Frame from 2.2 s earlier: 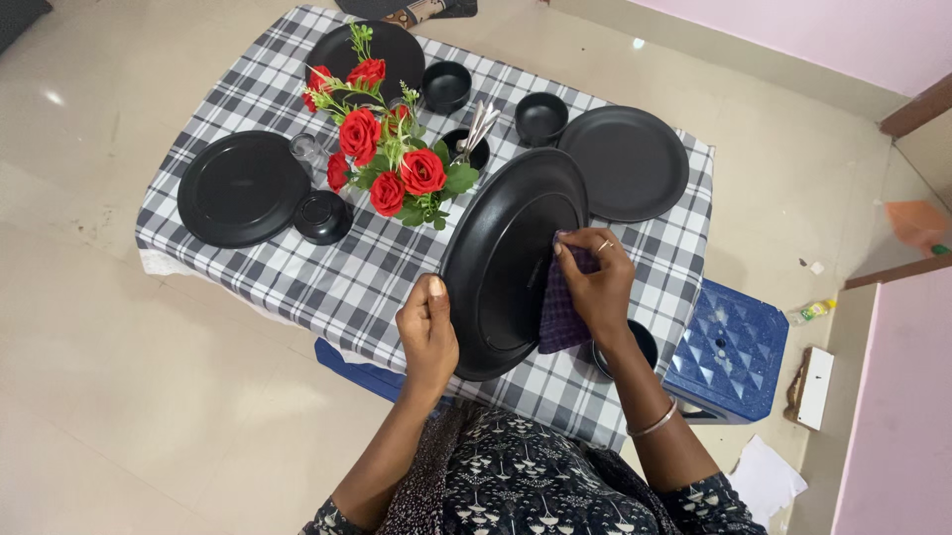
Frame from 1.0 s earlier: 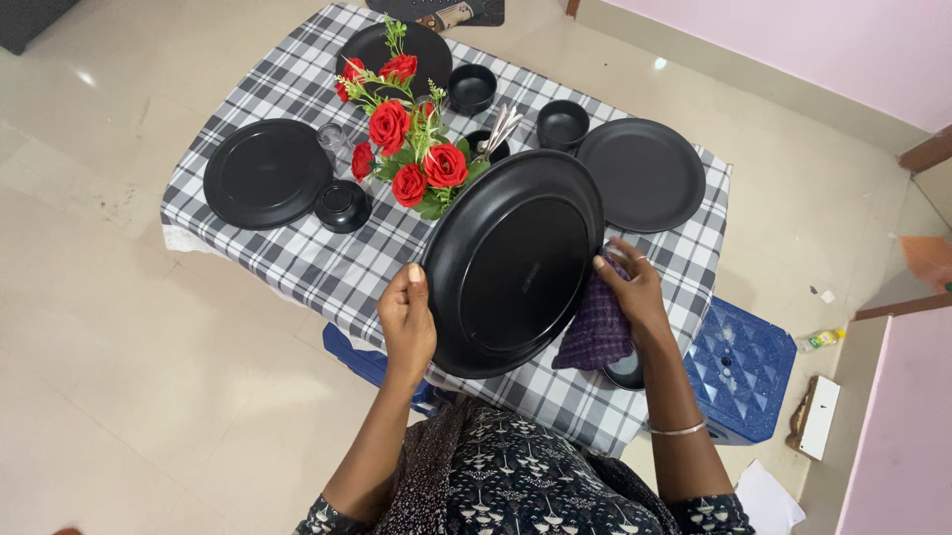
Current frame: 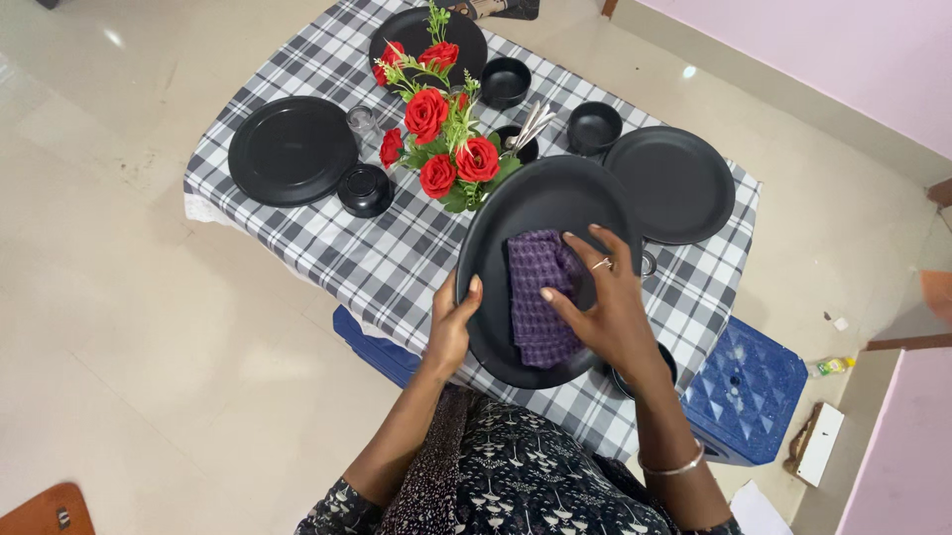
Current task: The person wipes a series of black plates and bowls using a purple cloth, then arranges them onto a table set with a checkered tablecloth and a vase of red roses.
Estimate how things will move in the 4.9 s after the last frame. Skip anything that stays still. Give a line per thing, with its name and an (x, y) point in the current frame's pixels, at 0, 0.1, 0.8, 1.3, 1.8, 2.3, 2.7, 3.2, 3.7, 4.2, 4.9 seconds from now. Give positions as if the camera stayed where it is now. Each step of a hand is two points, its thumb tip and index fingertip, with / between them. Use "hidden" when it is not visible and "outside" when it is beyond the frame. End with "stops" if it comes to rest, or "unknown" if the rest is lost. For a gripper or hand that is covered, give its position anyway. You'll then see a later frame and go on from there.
black plate: (549, 270) (550, 276) (548, 268) (553, 277) (546, 275) (538, 270) (535, 266) (537, 271) (529, 278) stops
purple cloth: (541, 296) (540, 305) (528, 279) (553, 238) (548, 222) (551, 224) (569, 246) (581, 238) (577, 225) (597, 231) (598, 246)
left hand: (480, 278)/(487, 279) (492, 290)/(496, 294) (489, 283)/(502, 280) (505, 297)/(505, 259) (500, 312)/(508, 260) (495, 317)/(505, 273) (484, 319)/(490, 263) (491, 326)/(506, 280) (490, 327)/(502, 302) (484, 324)/(497, 303) (482, 344)/(487, 275)
right hand: (547, 297)/(570, 242) (518, 298)/(536, 253) (511, 265)/(508, 227) (545, 217)/(546, 176) (540, 224)/(539, 181) (551, 222)/(563, 179) (565, 215)/(569, 176) (577, 200)/(590, 183) (580, 190)/(588, 159) (599, 186)/(604, 159) (598, 197)/(604, 170)

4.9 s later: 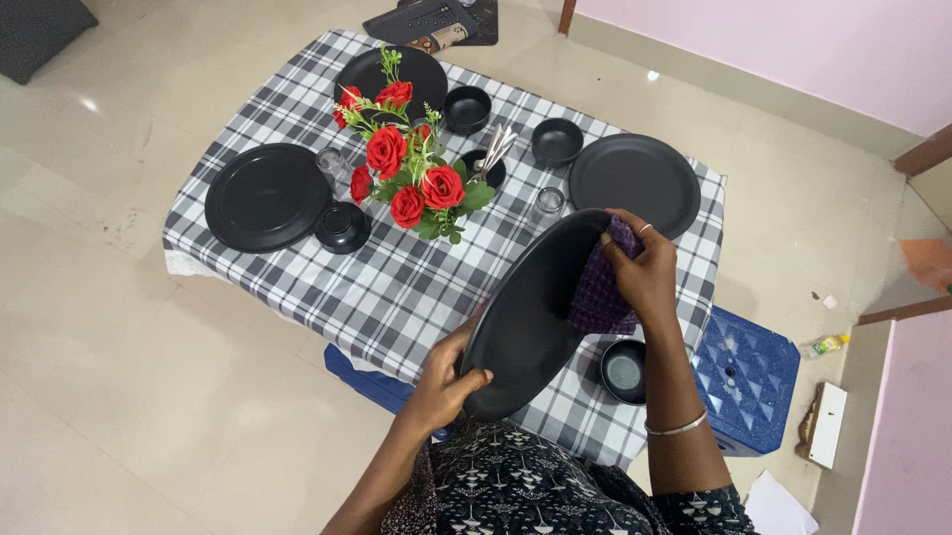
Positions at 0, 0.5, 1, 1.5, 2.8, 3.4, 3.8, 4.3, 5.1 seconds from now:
black plate: (535, 314) (544, 318) (544, 304) (540, 303) (542, 310) (542, 297) (515, 279) (540, 297) (541, 305)
purple cloth: (601, 282) (525, 301) (544, 300) (528, 311) (542, 294) (534, 293) (579, 359) (584, 275) (552, 276)
left hand: (489, 379)/(494, 310) (496, 329)/(496, 276) (486, 350)/(492, 296) (487, 348)/(491, 293) (497, 366)/(507, 311) (489, 335)/(500, 306) (439, 308)/(451, 329) (508, 351)/(509, 316) (498, 355)/(507, 315)
right hand: (600, 236)/(605, 211) (508, 321)/(488, 280) (512, 323)/(507, 293) (503, 325)/(498, 294) (529, 288)/(536, 248) (511, 320)/(503, 294) (575, 322)/(563, 297) (594, 223)/(606, 207) (547, 259)/(554, 244)

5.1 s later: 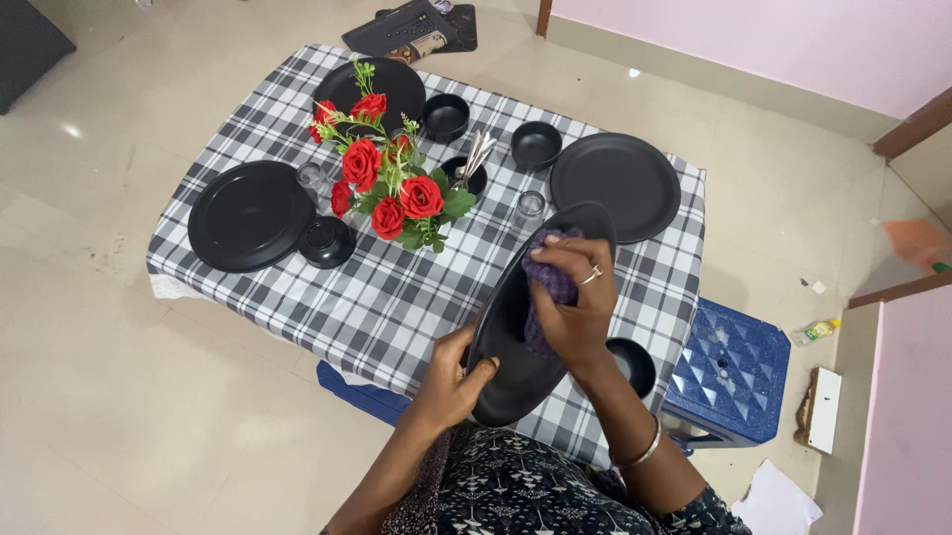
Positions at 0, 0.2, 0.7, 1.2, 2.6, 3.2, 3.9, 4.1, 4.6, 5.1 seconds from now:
black plate: (537, 314) (535, 324) (526, 331) (526, 335) (539, 318) (548, 319) (543, 323) (552, 328) (538, 324) (528, 332)
purple cloth: (547, 285) (580, 288) (565, 303) (591, 304) (584, 287) (552, 283) (534, 307) (532, 334) (537, 328) (577, 310)
left hand: (493, 364)/(503, 323) (495, 377)/(501, 362) (491, 377)/(494, 372) (510, 364)/(513, 292) (504, 329)/(500, 286) (497, 321)/(491, 280) (500, 326)/(492, 282) (498, 329)/(490, 285) (501, 325)/(496, 293) (512, 327)/(513, 292)
right hand: (542, 269)/(550, 254) (592, 237)/(597, 216) (576, 260)/(569, 227) (581, 279)/(569, 248) (595, 238)/(605, 218) (534, 277)/(536, 264) (523, 306)/(523, 283) (494, 334)/(487, 315) (529, 279)/(528, 259) (571, 263)/(570, 247)

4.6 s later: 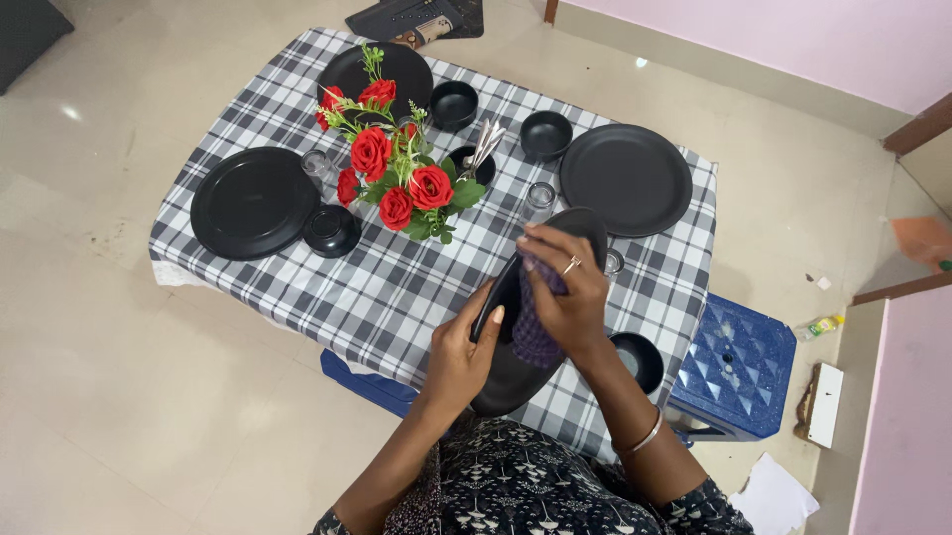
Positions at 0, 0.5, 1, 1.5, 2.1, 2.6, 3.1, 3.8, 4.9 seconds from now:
black plate: (535, 312) (526, 320) (546, 301) (546, 309) (548, 322) (543, 330) (549, 353) (548, 406) (517, 393)
purple cloth: (535, 317) (575, 296) (555, 293) (568, 297) (545, 317) (540, 324) (564, 333) (561, 400) (526, 433)
left hand: (499, 315)/(492, 283) (510, 316)/(509, 280) (496, 313)/(500, 296) (511, 339)/(512, 318) (509, 340)/(512, 323) (508, 341)/(512, 327) (520, 365)/(521, 345) (509, 427)/(508, 404) (499, 398)/(493, 390)
right hand: (525, 267)/(523, 246) (566, 248)/(565, 232) (507, 321)/(508, 298) (565, 247)/(573, 239) (535, 277)/(534, 261) (533, 294)/(527, 276) (567, 289)/(569, 278) (542, 360)/(548, 349) (500, 399)/(480, 372)

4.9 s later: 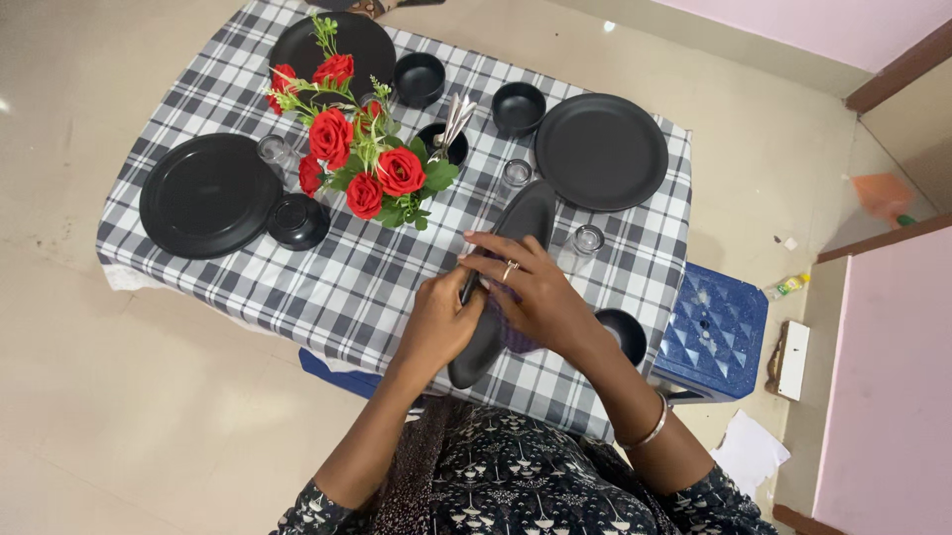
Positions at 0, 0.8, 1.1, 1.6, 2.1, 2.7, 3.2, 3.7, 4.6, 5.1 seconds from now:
black plate: (503, 282) (491, 286) (522, 282) (515, 267) (524, 260) (533, 257) (524, 247) (477, 267) (510, 298) (520, 311)
purple cloth: (512, 320) (535, 277) (505, 306) (533, 220) (535, 224) (571, 242) (569, 250) (583, 338) (595, 389) (625, 417)
left hand: (484, 287)/(478, 281) (499, 264)/(498, 222) (497, 262)/(487, 228) (486, 268)/(484, 228) (474, 260)/(461, 235) (484, 278)/(478, 246) (459, 272)/(453, 248) (386, 282)/(400, 270) (441, 303)/(441, 315) (451, 305)/(443, 314)
right hand: (485, 288)/(462, 260) (520, 234)/(524, 189) (489, 269)/(486, 254) (493, 247)/(489, 229) (507, 240)/(505, 220) (586, 177)/(592, 169) (575, 179)/(577, 169) (562, 290)/(571, 276) (592, 344)/(601, 331) (626, 381)/(627, 375)

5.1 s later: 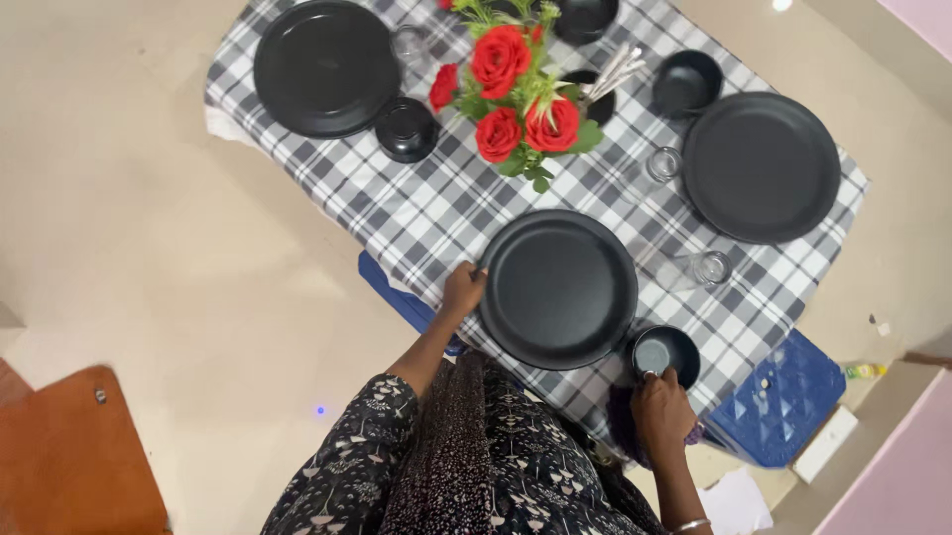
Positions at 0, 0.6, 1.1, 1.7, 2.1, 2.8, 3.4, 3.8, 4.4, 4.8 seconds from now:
black plate: (556, 288) (456, 252) stops
purple cloth: (631, 419) (540, 376) (464, 283) (448, 227) (345, 210) (273, 150) (272, 173) (257, 169) (163, 84) (156, 27)
black plate: (327, 68) (327, 68) (327, 68) (327, 68) (327, 68) (327, 68) (327, 68) (240, 81) (160, 33) (141, 36)
small black bowl: (665, 357) (573, 318) (559, 318) stops
left hand: (488, 264)/(478, 271) (402, 315)/(388, 293) (327, 492)/(329, 503) (237, 461)/(227, 464) (150, 433)/(164, 436) (78, 277)/(85, 277) (214, 67)/(220, 59) (193, 58)/(184, 57) outside/(141, 4) (130, 20)/(148, 16)
right hand: (643, 386)/(645, 380) (534, 334)/(544, 314) (445, 279)/(451, 234) (438, 206)/(452, 181) (348, 180)/(350, 175) (288, 123)/(289, 120) (289, 154)/(298, 156) (278, 156)/(286, 158) (172, 64)/(207, 76) outside

